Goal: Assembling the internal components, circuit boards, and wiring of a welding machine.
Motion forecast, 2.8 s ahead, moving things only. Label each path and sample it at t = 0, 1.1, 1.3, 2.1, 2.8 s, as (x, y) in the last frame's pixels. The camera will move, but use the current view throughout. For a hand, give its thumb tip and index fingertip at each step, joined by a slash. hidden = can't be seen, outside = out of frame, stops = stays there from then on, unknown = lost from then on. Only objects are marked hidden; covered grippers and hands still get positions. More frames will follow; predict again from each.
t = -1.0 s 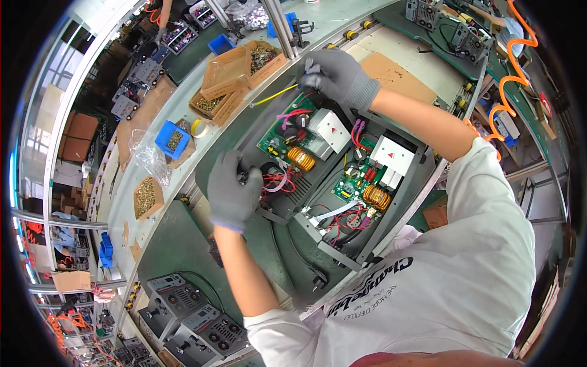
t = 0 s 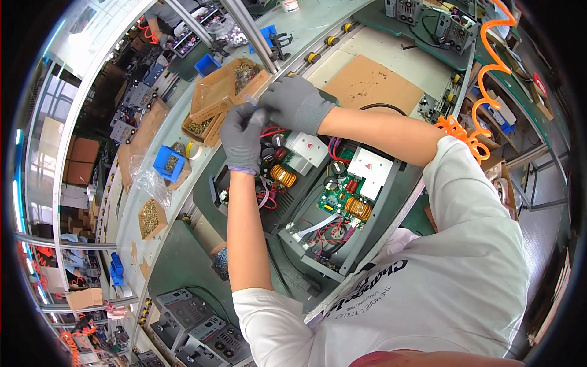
red wires with pink connectors: (271, 132) hidden hidden (284, 131) hidden
left hand: (258, 114)/(252, 110) (275, 117)/(272, 112) (278, 115)/(273, 111) (294, 116)/(287, 110) (282, 122)/(275, 122)
right hand: (268, 117)/(266, 105) (304, 119)/(295, 120) (305, 119)/(297, 118) (301, 118)/(295, 113) (303, 115)/(303, 97)

